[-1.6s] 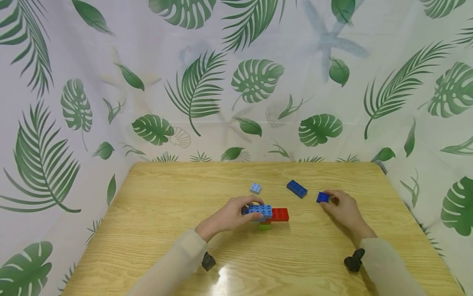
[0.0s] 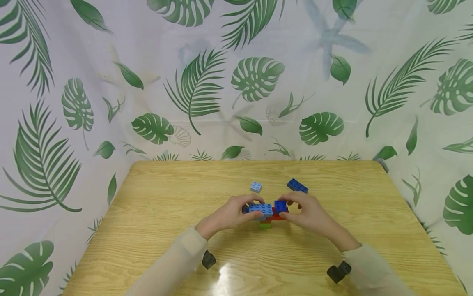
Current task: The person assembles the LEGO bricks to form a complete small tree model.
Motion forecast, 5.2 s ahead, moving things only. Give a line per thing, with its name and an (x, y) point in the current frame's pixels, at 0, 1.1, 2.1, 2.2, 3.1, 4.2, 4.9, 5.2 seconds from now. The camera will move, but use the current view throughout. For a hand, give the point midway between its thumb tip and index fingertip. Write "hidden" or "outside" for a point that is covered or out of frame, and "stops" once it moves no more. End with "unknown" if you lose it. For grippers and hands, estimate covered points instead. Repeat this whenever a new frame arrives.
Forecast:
right hand: (282, 203) (279, 206) (278, 206) (278, 206) (283, 199) (304, 185) (302, 185) (298, 185)

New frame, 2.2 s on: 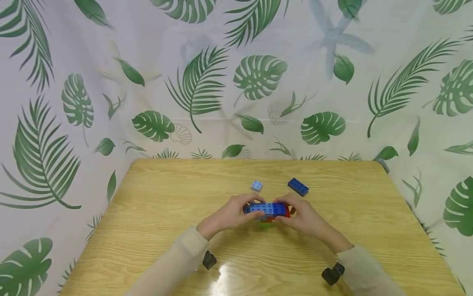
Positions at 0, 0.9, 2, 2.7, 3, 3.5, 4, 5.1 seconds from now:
long dark blue brick: (298, 187) (298, 187) (298, 186) (296, 187) (290, 186) (281, 192) (271, 202) (270, 205)
right hand: (279, 205) (284, 198) (304, 184) (303, 185) (299, 184) (290, 189) (281, 198) (278, 201)

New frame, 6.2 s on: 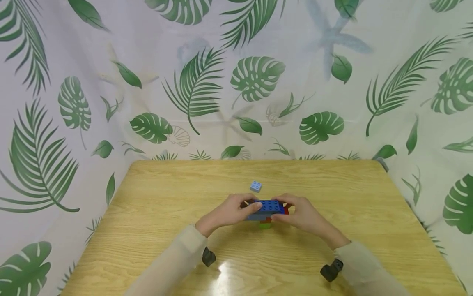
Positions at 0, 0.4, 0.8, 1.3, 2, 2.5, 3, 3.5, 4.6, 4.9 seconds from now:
small light blue square brick: (256, 187) (256, 187) (256, 187) (256, 187) (256, 187) (259, 182) (264, 190) (267, 202) stops
left hand: (266, 200) (263, 189) (259, 183) (261, 182) (261, 184) (264, 181) (268, 188) (270, 199) stops

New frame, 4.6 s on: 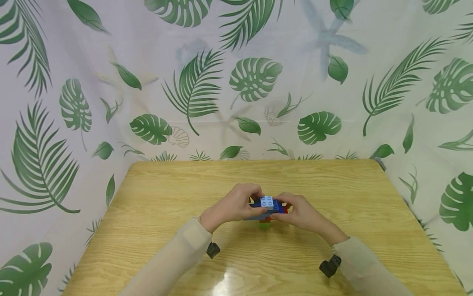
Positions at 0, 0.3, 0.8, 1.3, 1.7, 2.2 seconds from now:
multicolored LEGO tree assembly: (265, 215) (265, 215) (262, 207) (254, 197) stops
small dark blue square brick: (280, 210) (281, 209) (274, 199) (265, 192) (262, 190) (260, 190)
long dark blue brick: (268, 207) (269, 208) (262, 199) (254, 185) stops
small light blue square brick: (267, 202) (267, 202) (263, 192) (254, 178) stops
left hand: (269, 202) (270, 202) (259, 196) (251, 185) stops
right hand: (274, 204) (274, 204) (271, 194) (266, 187) stops

